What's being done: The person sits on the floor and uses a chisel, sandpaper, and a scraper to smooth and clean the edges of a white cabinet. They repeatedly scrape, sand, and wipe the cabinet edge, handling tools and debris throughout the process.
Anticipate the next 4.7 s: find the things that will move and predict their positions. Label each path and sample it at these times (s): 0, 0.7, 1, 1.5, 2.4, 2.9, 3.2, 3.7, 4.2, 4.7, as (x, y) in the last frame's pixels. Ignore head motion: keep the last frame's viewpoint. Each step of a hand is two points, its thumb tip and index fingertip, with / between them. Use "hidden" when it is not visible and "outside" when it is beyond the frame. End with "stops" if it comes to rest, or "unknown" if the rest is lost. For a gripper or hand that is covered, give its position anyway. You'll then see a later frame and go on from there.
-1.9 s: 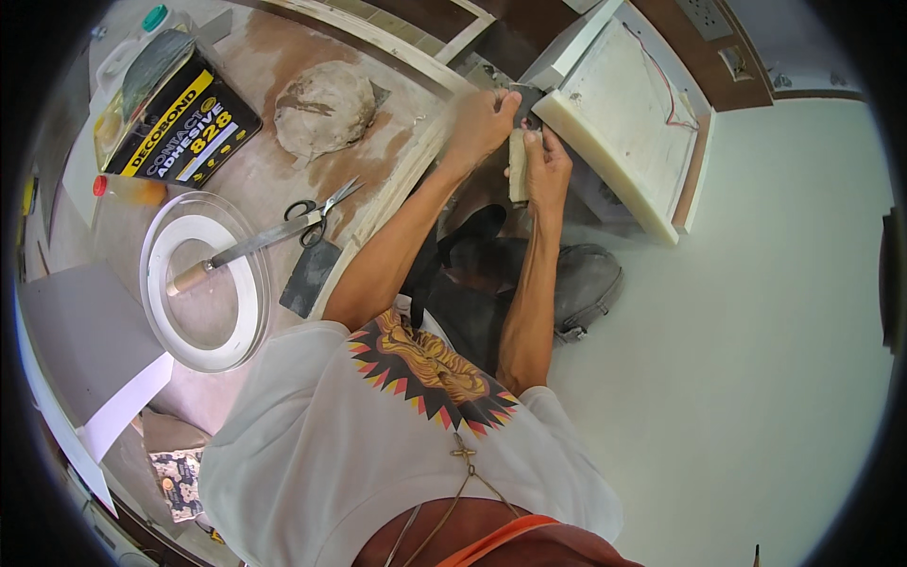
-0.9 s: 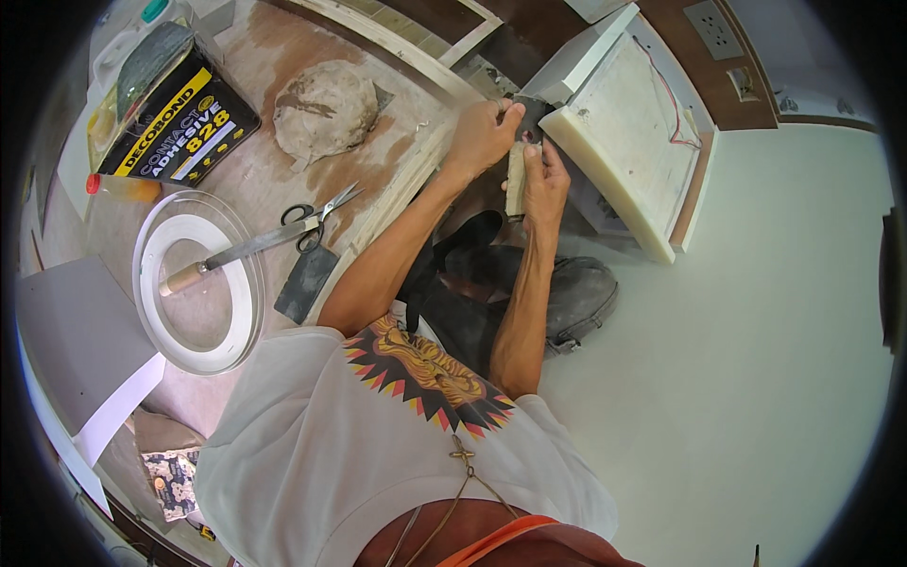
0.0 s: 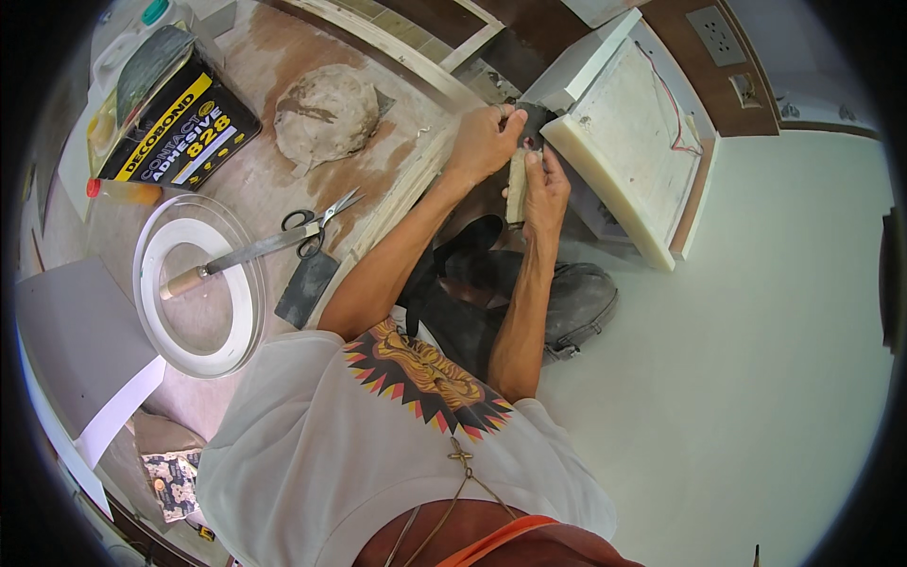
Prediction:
flat metal scraper blade with tape-wrapped handle: (520, 162) (522, 164) (523, 154) (510, 193) (481, 169) (486, 123) (485, 121) (483, 119) (484, 113) (481, 106)
left hand: (524, 114)/(517, 123) (528, 111)/(520, 125) (526, 102)/(519, 117) (527, 104)/(526, 97) (500, 124)/(496, 115) (454, 113)/(458, 106) (453, 106)/(456, 105) (451, 101)/(451, 104) (448, 97)/(446, 100) (446, 91)/(444, 93)
right hand: (530, 152)/(531, 140) (531, 153)/(529, 141) (533, 142)/(528, 133) (518, 180)/(517, 172) (502, 145)/(504, 136) (507, 110)/(511, 101) (522, 108)/(519, 94) (516, 112)/(523, 99) (516, 101)/(521, 89) (515, 92)/(518, 82)

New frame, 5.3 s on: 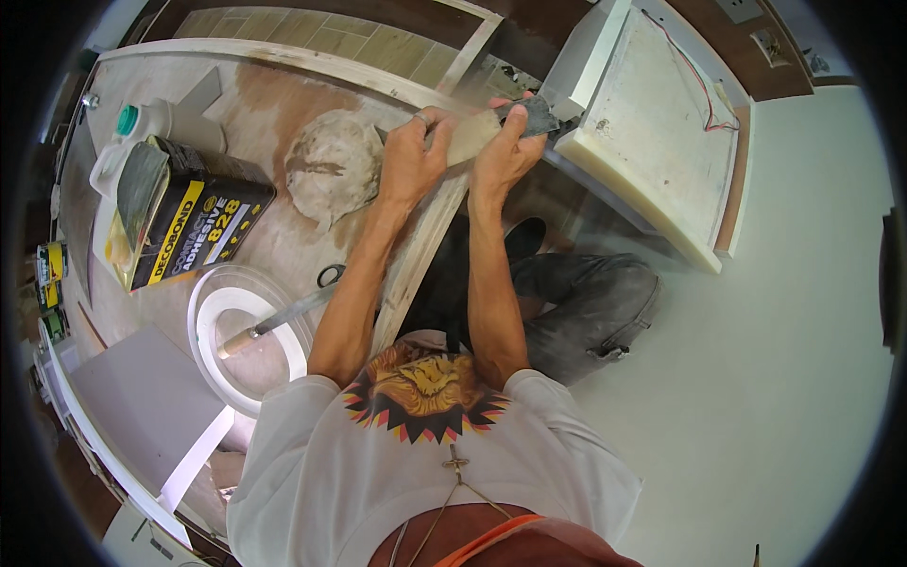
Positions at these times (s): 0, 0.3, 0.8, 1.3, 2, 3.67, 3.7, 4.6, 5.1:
flat metal scraper blade with tape-wrapped handle: (490, 129) (498, 131) (489, 134) (489, 135) (493, 130) (464, 157) (464, 155) (449, 162) (459, 181)
left hand: (449, 122)/(450, 121) (454, 125)/(454, 123) (446, 127)/(447, 127) (451, 128)/(452, 128) (453, 121)/(451, 121) (420, 168)/(427, 170) (418, 168)/(426, 169) (405, 174)/(414, 177) (413, 191)/(419, 190)
right hand: (522, 108)/(522, 95) (525, 109)/(523, 94) (516, 110)/(518, 97) (520, 110)/(526, 96) (520, 109)/(526, 96) (560, 125)/(558, 126) (563, 124)/(560, 124) (564, 131)/(559, 132) (575, 125)/(563, 135)

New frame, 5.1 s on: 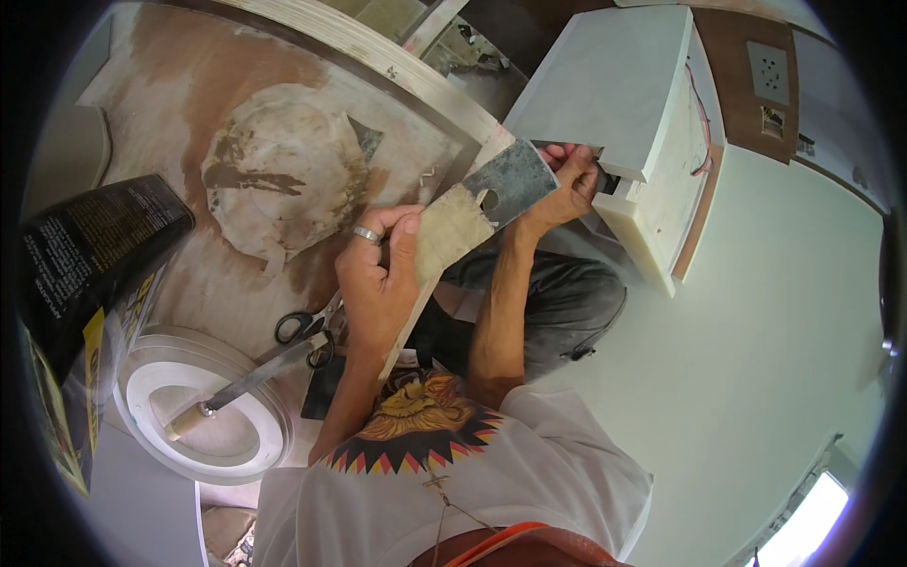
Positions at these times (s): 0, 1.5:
flat metal scraper blade with tape-wrapped handle: (472, 211) (451, 197)
right hand: (588, 150)/(566, 152) (555, 138)/(552, 144)

